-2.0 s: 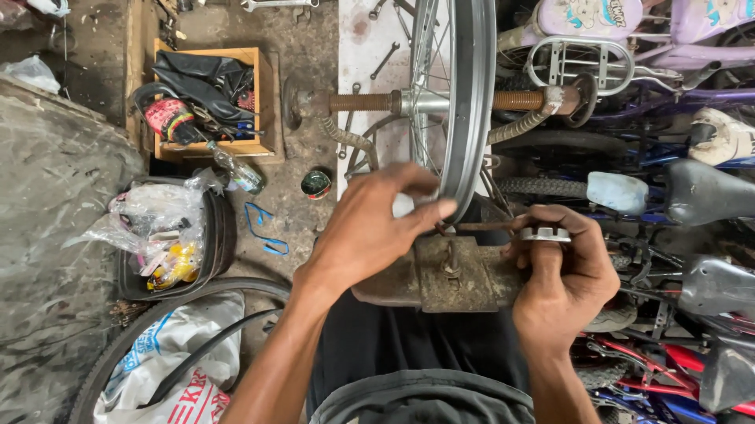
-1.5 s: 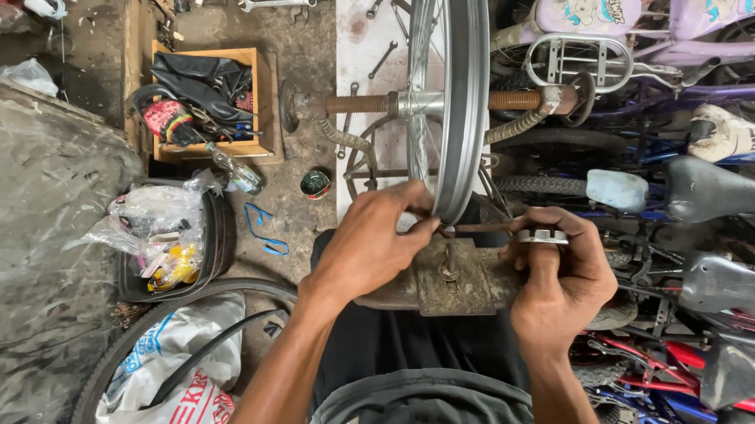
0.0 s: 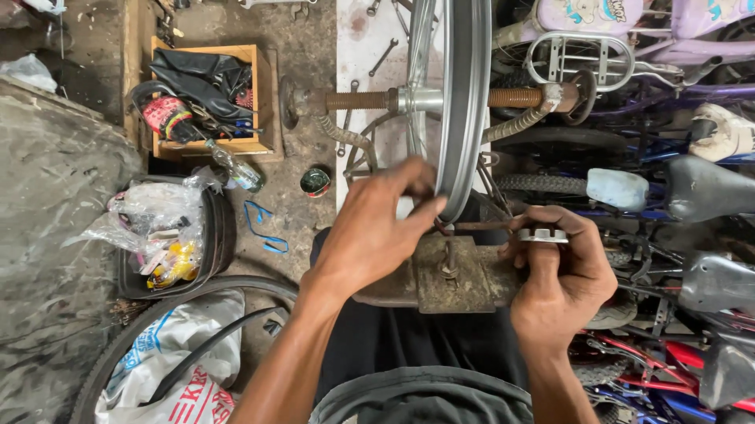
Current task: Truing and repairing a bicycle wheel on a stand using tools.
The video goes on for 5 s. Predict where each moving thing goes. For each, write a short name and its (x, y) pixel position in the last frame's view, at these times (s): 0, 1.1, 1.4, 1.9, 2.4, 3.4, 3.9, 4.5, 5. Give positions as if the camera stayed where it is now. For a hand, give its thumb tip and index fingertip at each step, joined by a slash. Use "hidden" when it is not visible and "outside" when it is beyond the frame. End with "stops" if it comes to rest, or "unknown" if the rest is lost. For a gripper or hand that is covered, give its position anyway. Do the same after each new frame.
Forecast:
left hand: (436, 196)/(426, 186) (438, 214)/(430, 193) (454, 152)/(441, 146) (443, 211)/(433, 194) (441, 185)/(429, 180) (433, 224)/(424, 212) (454, 175)/(443, 174) (452, 172)/(432, 146) (437, 222)/(427, 208)

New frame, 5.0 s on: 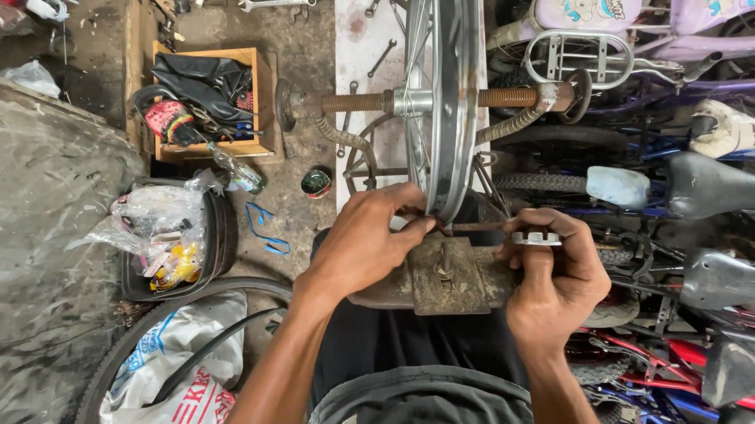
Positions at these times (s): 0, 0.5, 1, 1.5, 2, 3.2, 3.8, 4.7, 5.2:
silver spoked bicycle wheel: (444, 100) (446, 98) (446, 99) (449, 100) (446, 101) (447, 97) (446, 94) (440, 88) (438, 84)
round silver spoke wrench: (536, 239) (537, 237) (537, 237) (538, 240) (536, 237) (537, 240) (510, 213) (482, 171) (492, 168)
left hand: (433, 219)/(423, 205) (443, 165)/(434, 162) (443, 203)/(425, 179) (433, 205)/(427, 193) (440, 169)/(426, 148) (429, 218)/(422, 203) (418, 213)/(422, 199) (421, 183)/(421, 139) (430, 155)/(406, 134)
right hand: (536, 229)/(530, 214) (539, 228)/(530, 211) (538, 228)/(531, 213) (541, 230)/(531, 215) (537, 231)/(528, 214) (537, 229)/(531, 214) (513, 222)/(488, 195) (480, 172)/(471, 153) (488, 169)/(475, 151)

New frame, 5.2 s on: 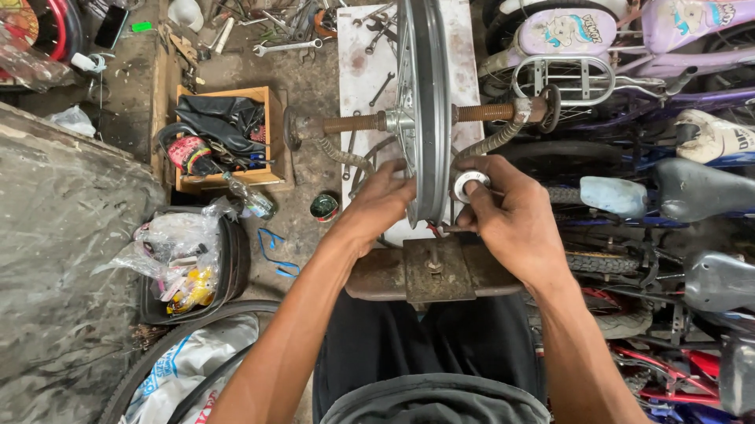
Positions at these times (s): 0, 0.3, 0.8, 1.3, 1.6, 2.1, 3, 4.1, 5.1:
round silver spoke wrench: (472, 185) (485, 177) (485, 177) (480, 185) (481, 184) (478, 186) stops
left hand: (421, 177)/(401, 160) (424, 178)/(414, 170) (384, 93)/(383, 95) (405, 165)/(414, 169) (390, 99)/(404, 90) (418, 195)/(409, 178) (417, 204)/(413, 170) (396, 163)/(407, 162) (398, 180)/(407, 170)
right hand: (468, 187)/(456, 171) (483, 177)/(472, 158) (483, 177)/(479, 155) (480, 182)/(475, 161) (481, 181)/(475, 161) (478, 185)/(472, 165) (478, 187)/(472, 166) (478, 192)/(469, 171) (475, 191)/(467, 170)

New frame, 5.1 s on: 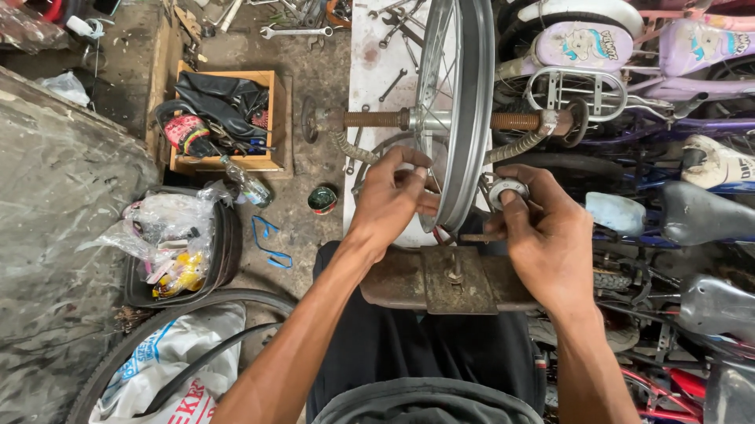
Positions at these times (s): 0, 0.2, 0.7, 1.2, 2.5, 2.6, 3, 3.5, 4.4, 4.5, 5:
silver spoked bicycle wheel: (459, 119) (463, 118) (460, 119) (463, 119) (465, 121) (461, 124) (461, 124) (457, 123) (468, 103) (460, 100) (464, 90)
round silver spoke wrench: (507, 193) (511, 195) (508, 194) (508, 195) (518, 208) (515, 208) (528, 210) (544, 240) stops
left hand: (421, 176)/(431, 167) (428, 173)/(433, 163) (434, 158)/(428, 152) (463, 172)/(449, 178) (458, 210)/(448, 185) (477, 217)/(479, 197) (492, 238)/(490, 199) (456, 249)/(455, 229) (460, 237)/(459, 217) (454, 232)/(455, 217) (453, 231)/(455, 202)
right hand: (508, 195)/(500, 173) (509, 195)/(501, 174) (507, 196)/(499, 174) (507, 196)/(501, 174) (520, 210)/(522, 186) (517, 212)/(517, 185) (540, 220)/(544, 193) (546, 251)/(552, 233) (456, 289)/(446, 275) (462, 267)/(446, 254) (447, 250)/(437, 232)

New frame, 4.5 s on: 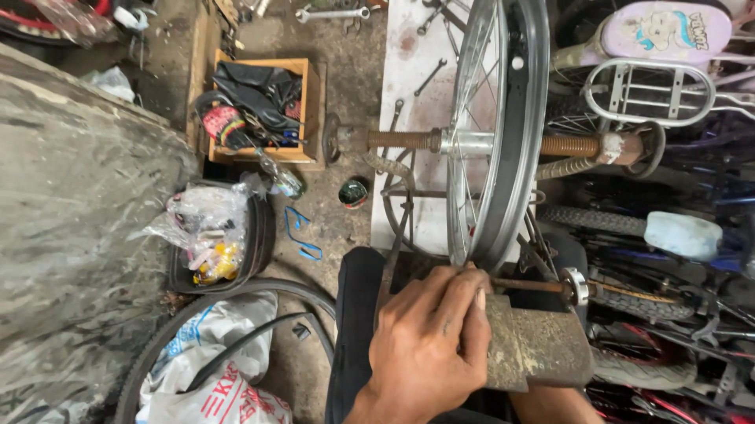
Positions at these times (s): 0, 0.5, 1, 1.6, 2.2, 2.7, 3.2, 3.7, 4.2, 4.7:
silver spoked bicycle wheel: (500, 141) (506, 126) (508, 120) (514, 122) (515, 160) (520, 174) (525, 150) (526, 152) (525, 155) (521, 150)
red and black cutting pliers: hidden hidden hidden hidden hidden outside outside (501, 412) (486, 348) (478, 333)
left hand: (481, 294)/(484, 277) (480, 289)/(485, 256) (484, 296)/(502, 244) (489, 294)/(513, 223) (499, 303)/(539, 225) (476, 201)/(530, 142) (472, 224)/(503, 198) (481, 207)/(506, 178) (479, 205)/(520, 180) (485, 209)/(518, 174)
right hand: (489, 296)/(473, 276) (473, 289)/(463, 261) (443, 347)/(445, 322) (423, 348)/(431, 319) (478, 378)/(473, 356) outside outside/(457, 420) outside/(462, 370) (493, 386)/(457, 314) (483, 342)/(444, 305)

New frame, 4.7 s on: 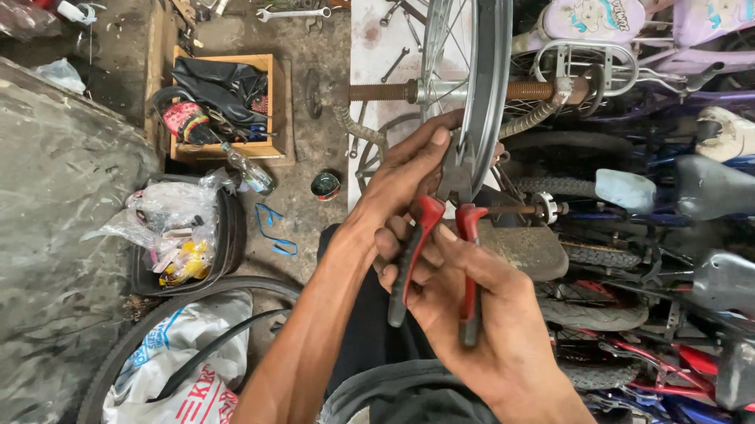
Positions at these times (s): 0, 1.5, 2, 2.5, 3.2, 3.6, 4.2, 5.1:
red and black cutting pliers: (446, 226) (452, 216) (474, 214) (478, 220) (458, 228) (453, 225) (448, 223) (455, 221)
left hand: (444, 135)/(470, 111) (450, 133)/(482, 128) (451, 136)/(477, 127) (450, 141)/(474, 126) (445, 144)/(473, 133) (444, 143)/(466, 141) stops
right hand: (450, 229)/(416, 211) (470, 211)/(419, 204) (503, 198)/(433, 201) (497, 199)/(449, 215) (478, 215)/(424, 214) (470, 215)/(413, 209) (466, 219)/(419, 210) (484, 212)/(429, 204)

